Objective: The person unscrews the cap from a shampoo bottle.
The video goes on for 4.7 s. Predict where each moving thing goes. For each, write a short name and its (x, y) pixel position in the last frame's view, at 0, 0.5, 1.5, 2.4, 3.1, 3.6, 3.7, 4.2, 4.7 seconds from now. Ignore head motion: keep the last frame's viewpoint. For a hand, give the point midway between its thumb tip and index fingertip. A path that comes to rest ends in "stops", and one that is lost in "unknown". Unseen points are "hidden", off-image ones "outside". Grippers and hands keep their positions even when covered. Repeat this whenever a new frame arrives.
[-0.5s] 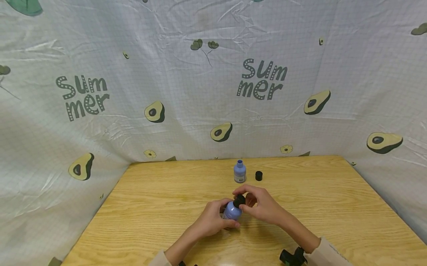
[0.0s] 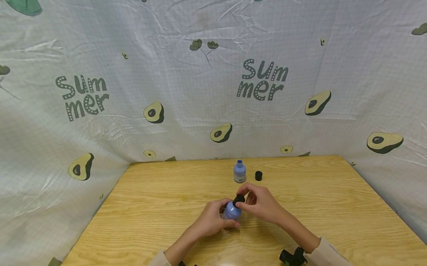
small blue shampoo bottle: (232, 212) (232, 212) (230, 210) (211, 193) (202, 174) stops
black bottle cap: (239, 200) (240, 200) (246, 194) (244, 198) (243, 200) (243, 201) (243, 201) (241, 202) (230, 188)
left hand: (237, 213) (236, 214) (233, 211) (212, 190) (202, 170) (199, 171) stops
right hand: (234, 200) (235, 200) (241, 194) (238, 198) (238, 200) (237, 200) (237, 201) (235, 201) (224, 187)

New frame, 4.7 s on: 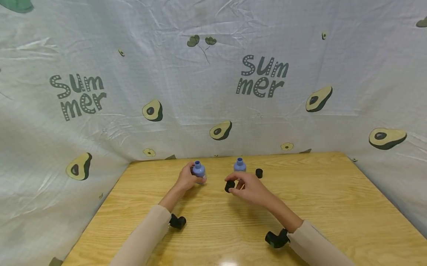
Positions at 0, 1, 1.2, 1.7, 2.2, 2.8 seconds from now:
black bottle cap: (230, 186) (214, 175) stops
right hand: (224, 186) (210, 173) (212, 173) (212, 174) (213, 175) (215, 185)

